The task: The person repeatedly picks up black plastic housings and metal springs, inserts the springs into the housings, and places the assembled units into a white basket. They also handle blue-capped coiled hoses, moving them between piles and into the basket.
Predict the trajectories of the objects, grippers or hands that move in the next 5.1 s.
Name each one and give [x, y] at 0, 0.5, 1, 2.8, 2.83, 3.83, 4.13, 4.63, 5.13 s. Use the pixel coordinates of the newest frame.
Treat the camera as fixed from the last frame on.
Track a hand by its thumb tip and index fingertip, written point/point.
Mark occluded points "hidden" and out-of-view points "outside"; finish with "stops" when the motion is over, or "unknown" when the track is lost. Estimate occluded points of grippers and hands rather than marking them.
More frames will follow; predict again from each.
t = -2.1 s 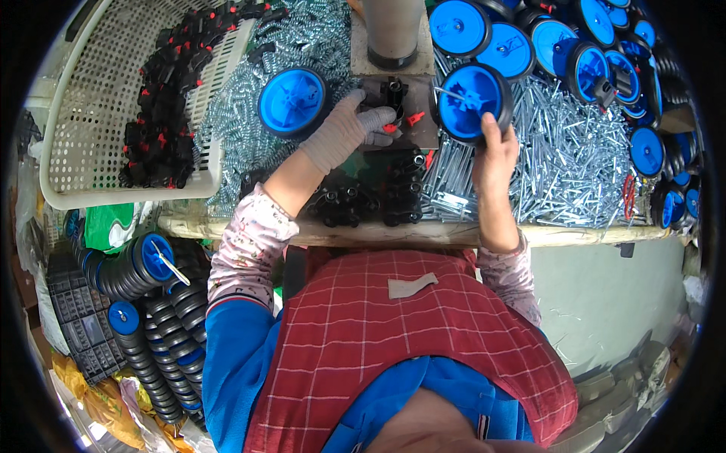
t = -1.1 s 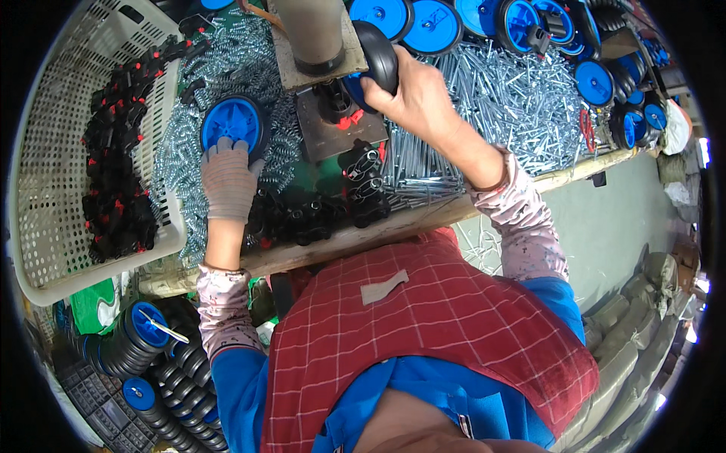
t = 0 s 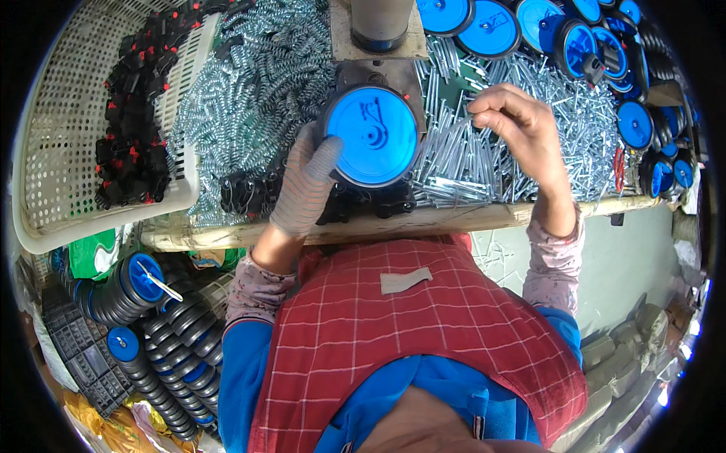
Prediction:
blue wheel with black tire: [370, 136] [387, 128] [491, 107] hidden hidden hidden hidden hidden hidden
left hand: [336, 136]/[342, 118] [347, 108]/[380, 105] [393, 167]/[374, 143] [316, 217]/[307, 190] [295, 232]/[285, 209] [296, 317]/[288, 317] [244, 359]/[231, 360] [233, 357]/[223, 355] [201, 384]/[190, 382]
right hand: [474, 120]/[471, 112] [414, 189]/[397, 90] [498, 122]/[498, 111] outside outside [523, 24]/[512, 18] [508, 19]/[497, 13] [521, 50]/[509, 41] [516, 54]/[509, 44]

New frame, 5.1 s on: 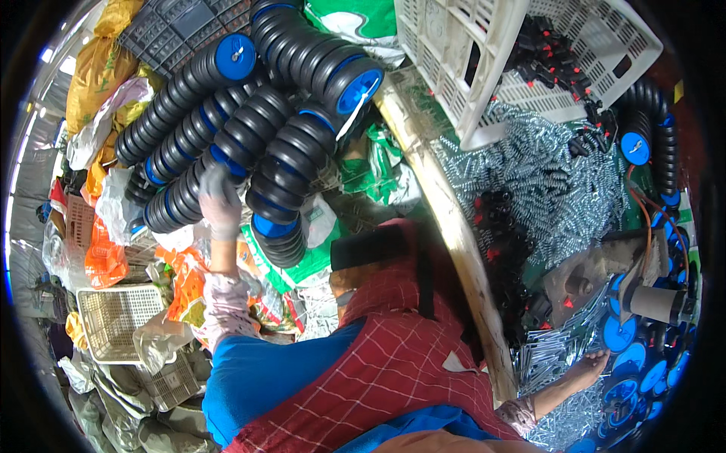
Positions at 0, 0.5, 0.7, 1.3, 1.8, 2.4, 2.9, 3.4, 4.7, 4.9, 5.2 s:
pair of black plastic housings: hidden hidden hidden hidden [607, 119] [542, 113] [490, 259] [522, 173] [534, 192] [526, 217] [521, 221]
metal coil spring: hidden hidden hidden hidden hidden hidden hidden hidden [566, 185] [543, 203] [544, 205]
left hand: [224, 178]/[223, 164] [242, 22]/[257, 14] [251, 20]/[258, 13] [344, 20]/[338, 20] [490, 202]/[500, 189] [519, 149]/[529, 107] [476, 290]/[509, 262] [524, 198]/[525, 150] [531, 215]/[543, 171] [520, 238]/[538, 192] [513, 244]/[532, 197]
right hand: [606, 356]/[610, 347] [585, 400]/[589, 393] [564, 416]/[568, 411] [577, 160]/[582, 151] [605, 118]/[616, 113] [533, 120]/[532, 105] [465, 302]/[476, 237] [562, 145]/[559, 133] [568, 187]/[571, 176] [550, 212]/[555, 201] [550, 215]/[554, 204]

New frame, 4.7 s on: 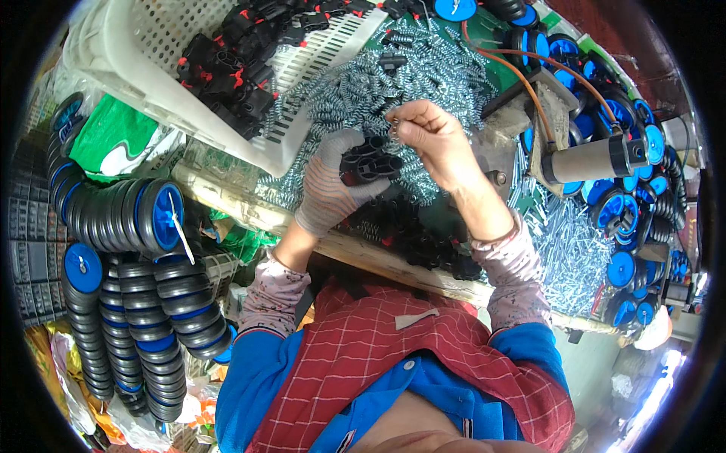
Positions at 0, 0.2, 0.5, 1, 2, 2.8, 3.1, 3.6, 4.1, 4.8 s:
pair of black plastic housings: [370, 162] [379, 195] [380, 199] [348, 185] [455, 200] [456, 218] hidden hidden hidden hidden
black plastic housing with red tab: [392, 62] [392, 62] [392, 62] [392, 62] [392, 62] [392, 62] [390, 61] [345, 84] [331, 96] [317, 79]
black plastic housing with red tab: hidden hidden hidden hidden hidden hidden hidden outside [418, 16] [369, 42]
metal coil spring: [395, 128] [385, 169] [387, 170] [350, 164] [464, 186] hidden hidden hidden hidden hidden
left hand: [386, 182]/[361, 137] [392, 214]/[371, 165] [391, 220]/[370, 172] [368, 204]/[332, 161] [453, 218]/[453, 181] [455, 241]/[461, 220] [412, 159]/[410, 141] [350, 91]/[338, 76] [333, 95]/[323, 88] [322, 81]/[308, 67]
right hand: [400, 128]/[394, 114] [399, 169]/[396, 157] [402, 171]/[396, 161] [377, 127]/[376, 110] [483, 225]/[487, 209] [482, 208]/[480, 197] [391, 69]/[391, 50] [363, 53]/[350, 46] [400, 1]/outside [366, 33]/[353, 39]

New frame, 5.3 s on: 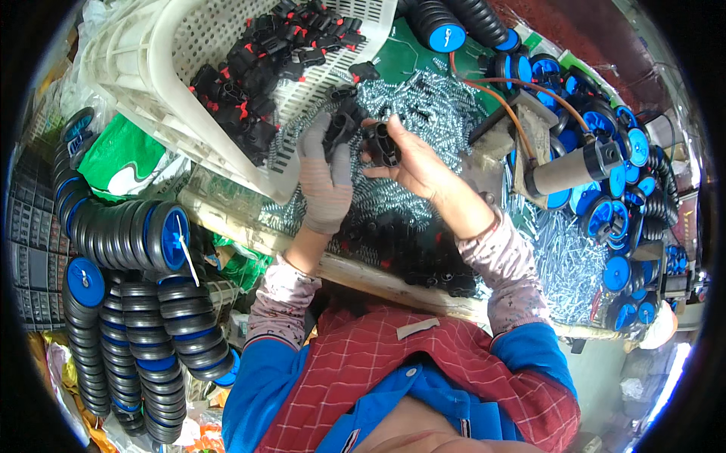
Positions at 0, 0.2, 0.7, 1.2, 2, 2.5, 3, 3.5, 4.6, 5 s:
black plastic housing with red tab: [339, 130] [365, 175] [359, 191] [380, 197] [369, 204] [402, 223] [424, 262] [412, 277] hidden hidden
black plastic housing with red tab: [382, 145] [383, 168] [346, 173] [366, 176] [354, 185] [390, 207] [414, 242] [410, 260] hidden hidden
pair of black plastic housings: hidden hidden hidden hidden hidden hidden [354, 226] [354, 226] [379, 219] [405, 185]
metal coil spring: hidden hidden hidden [414, 145] [402, 183] [413, 197] [420, 238] [411, 261] hidden hidden
left hand: [342, 145]/[325, 118] [383, 199]/[349, 155] [364, 209]/[342, 173] [378, 212]/[374, 186] [370, 222]/[360, 198] [391, 238]/[393, 216] [426, 272]/[421, 241] [410, 294]/[408, 280] [386, 234]/[370, 212] [413, 197]/[403, 170]
right hand: [393, 115]/[362, 127] [403, 152]/[367, 151] [424, 141]/[426, 131] [415, 147]/[424, 137] [405, 188]/[401, 178] [420, 208]/[413, 191] [428, 243]/[421, 228] [438, 289]/[440, 273] [417, 201]/[417, 195] [444, 197]/[443, 188]

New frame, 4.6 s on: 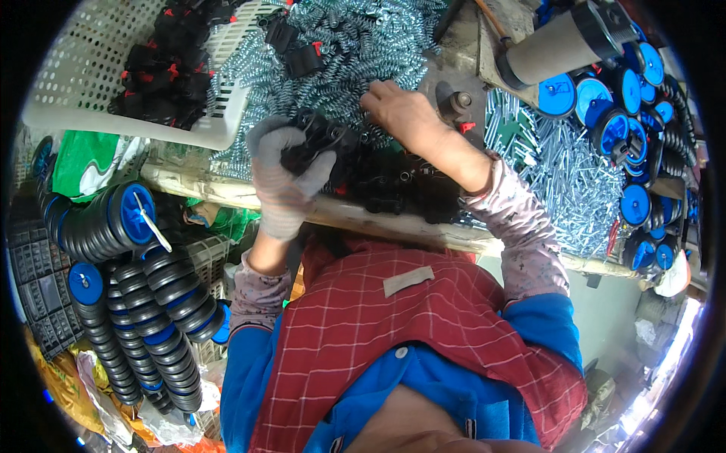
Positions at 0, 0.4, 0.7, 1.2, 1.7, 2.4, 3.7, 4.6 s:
pair of black plastic housings: [315, 142] [334, 95] [315, 116] [285, 120] [365, 119] [392, 126] stops
black plastic housing with red tab: [303, 60] [303, 60] [303, 60] [303, 60] [303, 60] [307, 63] [313, 98] hidden
small bunch of metal springs: hidden hidden hidden [378, 112] [434, 101] [457, 132] [355, 83] hidden
left hand: [328, 158]/[298, 137] [349, 108]/[325, 79] [327, 126]/[300, 100] [298, 133]/[265, 112] [376, 134]/[353, 113] [313, 81]/[319, 45] [319, 100]/[305, 87] [307, 107]/[304, 94]
right hand: [376, 114]/[375, 107] [405, 105]/[402, 94] [390, 150]/[389, 147] [393, 122]/[383, 111] [426, 110]/[434, 102] [450, 138]/[452, 130] [359, 98]/[344, 68] [345, 57]/[341, 44]

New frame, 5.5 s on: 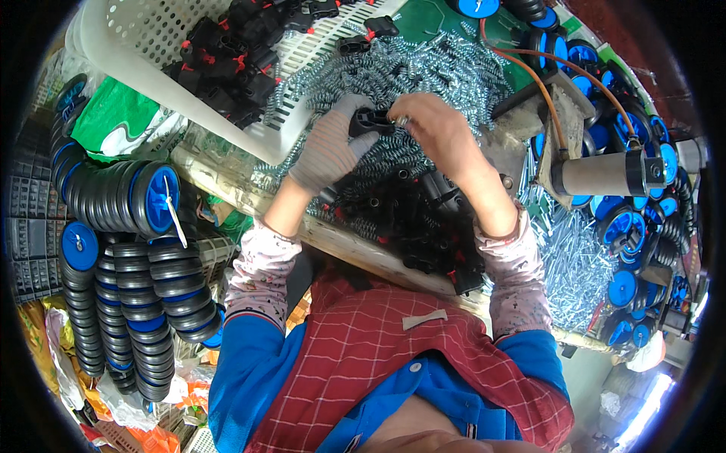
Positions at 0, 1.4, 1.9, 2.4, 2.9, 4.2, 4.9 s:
black plastic housing with red tab: [353, 45] [365, 115] hidden hidden hidden hidden hidden
black plastic housing with red tab: [381, 26] hidden [361, 108] [367, 109] [370, 106] [359, 127] hidden
left hand: [376, 137]/[372, 106] [376, 129]/[365, 101] [379, 147]/[372, 124] [383, 157]/[379, 136] [382, 156]/[380, 134] [376, 130]/[374, 115] [307, 21]/[306, 10]
right hand: [402, 121]/[395, 108] [390, 127]/[373, 102] [408, 143]/[404, 130] [370, 41]/[369, 34] [384, 95]/[379, 84] [381, 140]/[379, 128] [499, 243]/[507, 230]

